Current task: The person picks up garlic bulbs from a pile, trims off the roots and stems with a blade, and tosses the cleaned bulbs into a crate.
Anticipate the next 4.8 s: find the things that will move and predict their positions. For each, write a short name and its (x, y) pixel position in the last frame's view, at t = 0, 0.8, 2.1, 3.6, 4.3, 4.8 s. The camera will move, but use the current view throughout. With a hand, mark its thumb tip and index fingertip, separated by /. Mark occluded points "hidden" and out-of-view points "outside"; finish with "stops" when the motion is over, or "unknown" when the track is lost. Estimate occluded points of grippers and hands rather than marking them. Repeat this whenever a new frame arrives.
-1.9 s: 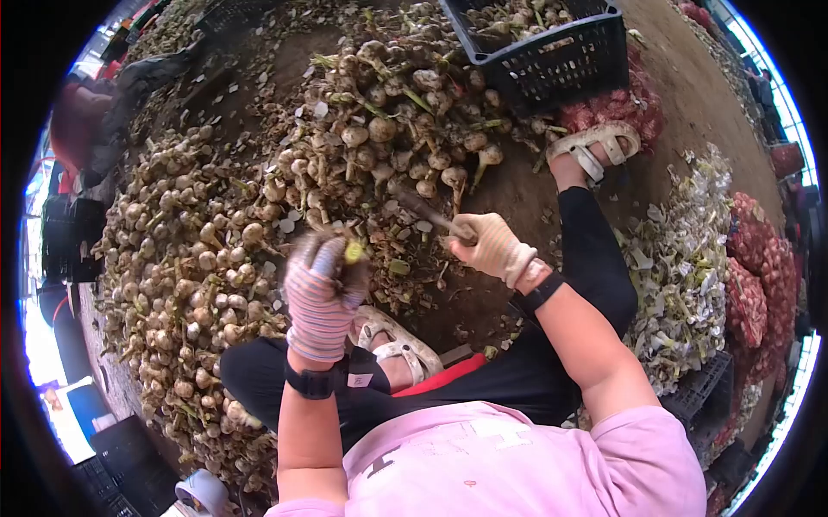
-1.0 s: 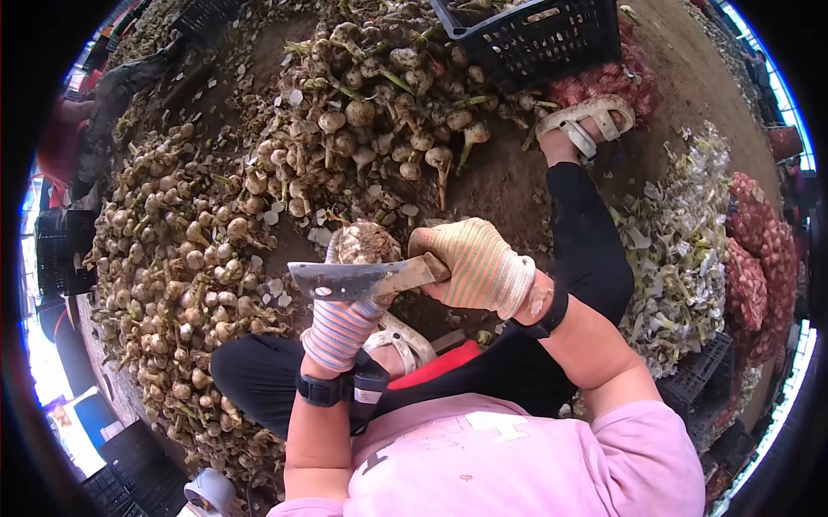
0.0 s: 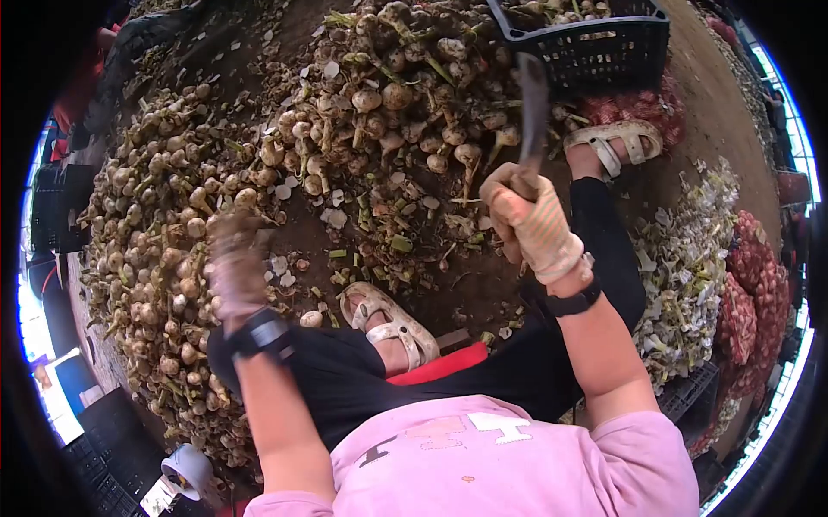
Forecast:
curved knife with wooden handle: (532, 129) (664, 137) (467, 223) (559, 129) (585, 131) (594, 135)
garlic bulb: hidden (456, 182) (423, 238) hidden hidden hidden
left hand: (240, 230)/(245, 214) (478, 185)/(463, 173) (414, 228)/(405, 205) (334, 184)/(344, 182) (462, 161)/(450, 165) (489, 162)/(474, 144)
right hand: (489, 195)/(490, 198) (617, 151)/(605, 165) (462, 257)/(465, 255) (513, 185)/(510, 191) (537, 186)/(540, 187) (547, 178)/(551, 180)

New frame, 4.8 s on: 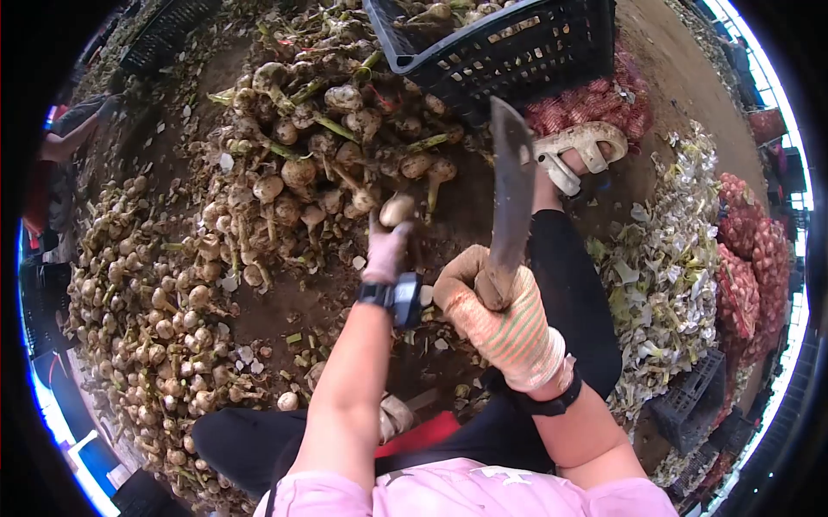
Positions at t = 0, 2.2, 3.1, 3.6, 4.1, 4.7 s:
curved knife with wooden handle: (510, 207) (341, 294) (311, 398) (368, 337) (335, 303) (372, 257)
garlic bulb: (397, 209) (341, 296) stops
garlic bulb: (268, 189) (268, 189) (300, 368) (241, 406) (124, 425) hidden
left hand: (415, 223)/(396, 201) (161, 312)/(160, 286) (344, 414)/(300, 364) (244, 460)/(221, 375) (127, 446)/(111, 418) (321, 192)/(300, 151)
right hand: (442, 296)/(448, 298) (329, 374)/(340, 374) (363, 384)/(352, 370) (352, 363)/(359, 362) (346, 369)/(348, 369) (348, 336)/(350, 338)

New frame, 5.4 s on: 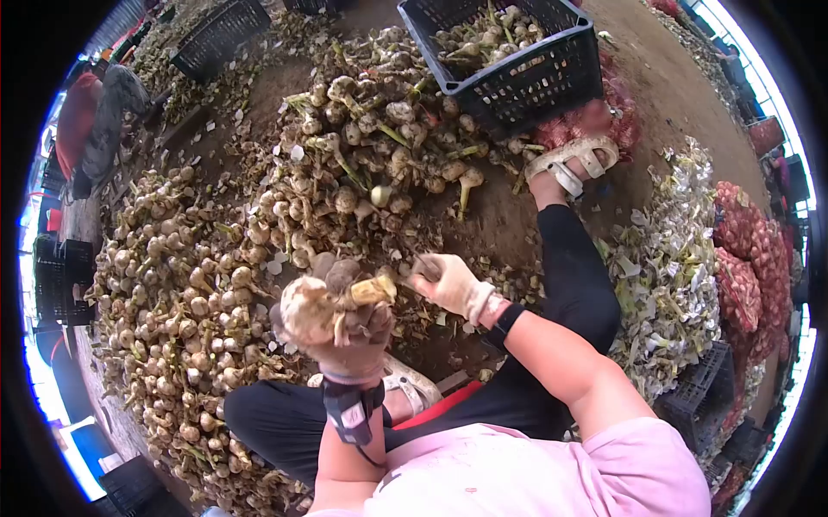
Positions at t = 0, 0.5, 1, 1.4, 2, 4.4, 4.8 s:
curved knife with wooden handle: (417, 262) (383, 309) (390, 358) (430, 256) (434, 195) (427, 209) (441, 204)
garlic bulb: (312, 309) (332, 313) (372, 334) (221, 389) hidden hidden hidden
left hand: (265, 311)/(316, 263) (368, 346)/(332, 279) (410, 367)/(365, 301) (282, 387)/(238, 358) (391, 266)/(378, 265) (295, 243)/(278, 227) (353, 221)/(336, 190)
right hand: (412, 280)/(411, 279) (418, 310)/(410, 292) (419, 320)/(407, 306) (414, 267)/(419, 265) (427, 251)/(436, 253) (400, 276)/(402, 283) (413, 263)/(416, 266)

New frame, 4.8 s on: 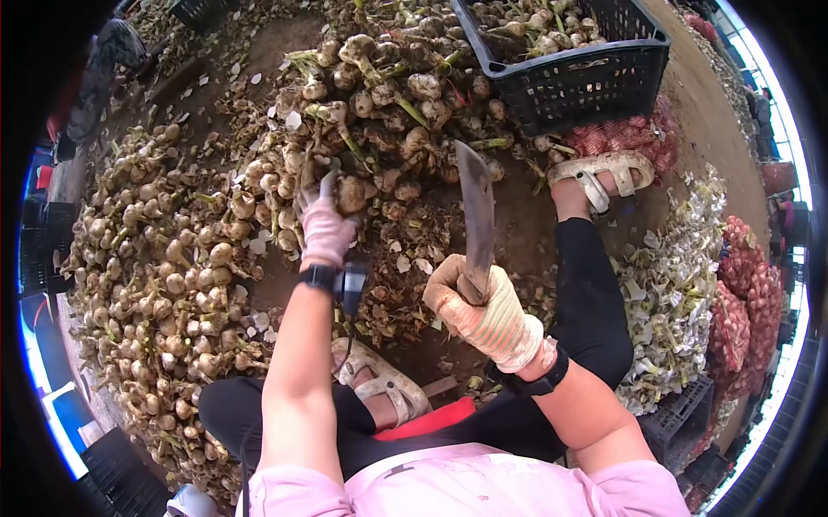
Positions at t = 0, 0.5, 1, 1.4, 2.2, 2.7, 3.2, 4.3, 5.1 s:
curved knife with wooden handle: (477, 226) (374, 345) (439, 242) (412, 281) (499, 213) (525, 210) (404, 274) (412, 291) (440, 315)
garlic bulb: (351, 194) (367, 307) (385, 429) (288, 363) hidden hidden hidden hidden hidden
garlic bulb: hidden hidden hidden hidden hidden (335, 206) (370, 301) (379, 432) (347, 411)
left hand: (352, 209)/(336, 171) (394, 354)/(379, 299) (357, 404)/(389, 374) (262, 371)/(281, 324) (375, 202)/(357, 183) (349, 213)/(340, 212) (379, 365)/(361, 288) (398, 424)/(390, 380) (282, 376)/(328, 361)
right hand: (432, 298)/(435, 301) (429, 342)/(426, 323) (453, 274)/(452, 271) (404, 350)/(403, 349) (445, 289)/(443, 293) (470, 281)/(469, 285) (431, 312)/(431, 303) (443, 316)/(441, 309) (418, 352)/(422, 348)

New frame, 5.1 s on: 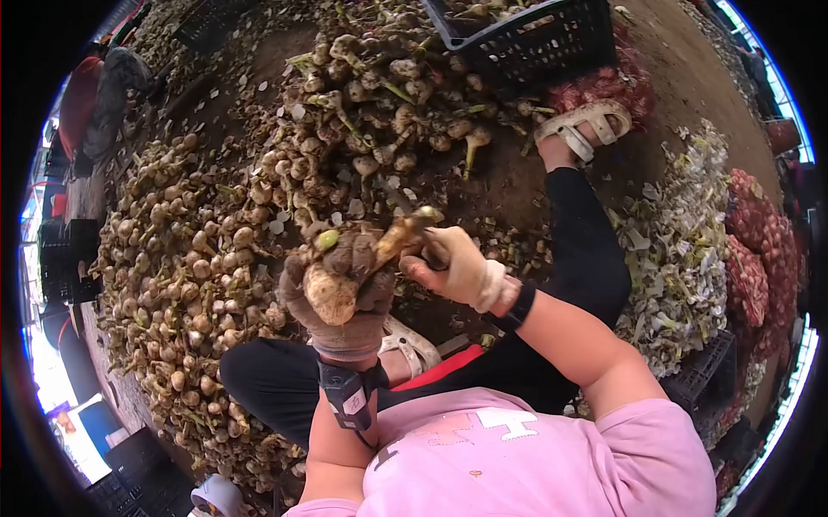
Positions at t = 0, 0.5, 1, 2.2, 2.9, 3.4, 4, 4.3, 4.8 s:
curved knife with wooden handle: (420, 233) (444, 156) (430, 175) (401, 200) (442, 176) (479, 133) (475, 141) (474, 138) (474, 186)
garlic bulb: (370, 231) (370, 231) (369, 218) (309, 277) hidden hidden hidden hidden hidden
garlic bulb: hidden hidden hidden hidden hidden hidden hidden (386, 197) (407, 215)
left hand: (281, 262)/(316, 240) (164, 301)/(165, 278) (368, 216)/(372, 211) (315, 295)/(308, 246) (141, 390)/(128, 332) (378, 172)/(347, 167) (378, 172)/(356, 167) (382, 205)/(375, 190) (406, 218)/(401, 200)
right hand: (404, 266)/(408, 265) (422, 223)/(423, 228) (418, 216)/(422, 216) (412, 246)/(417, 248) (423, 240)/(421, 242) (425, 193)/(435, 203) (420, 195)/(424, 206) (429, 191)/(429, 200) (448, 199)/(452, 201)

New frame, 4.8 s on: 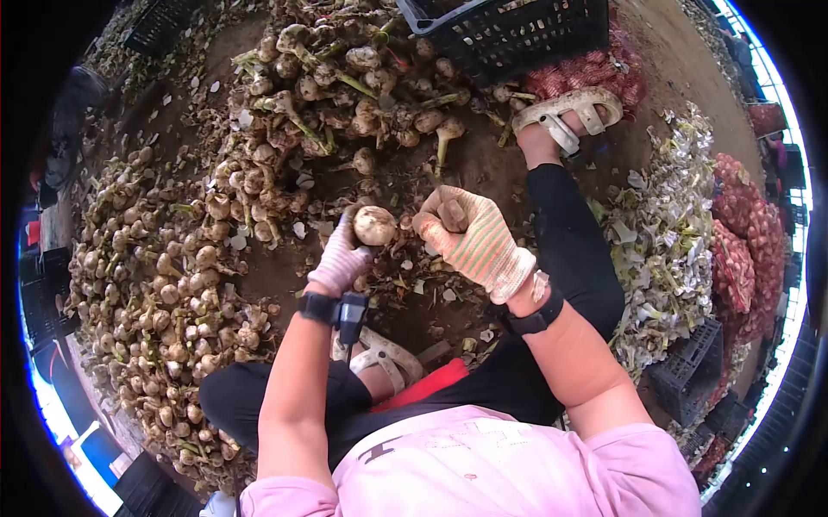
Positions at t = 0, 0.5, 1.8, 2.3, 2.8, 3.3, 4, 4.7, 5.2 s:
curved knife with wooden handle: (449, 207) (351, 319) (353, 281) (378, 231) (417, 161) (370, 226) (400, 329) (384, 243) (457, 168)
garlic bulb: (374, 225) (342, 293) (286, 354) (128, 404) hidden hidden hidden hidden hidden
garlic bulb: hidden (362, 209) (362, 209) (362, 209) (362, 209) (344, 223) (381, 322) (281, 339) hidden
left hand: (373, 230)/(367, 206) (391, 336)/(382, 300) (239, 341)/(262, 329) (111, 424)/(93, 371) (287, 229)/(280, 220) (368, 243)/(353, 210) (420, 364)/(398, 305) (240, 338)/(260, 309) (149, 309)/(146, 284)
right hand: (418, 224)/(424, 226) (404, 321)/(396, 297) (375, 314)/(376, 308) (390, 306)/(389, 297) (395, 245)/(401, 251) (407, 256)/(415, 248) (423, 288)/(410, 278) (380, 312)/(381, 308) (415, 245)/(411, 248)

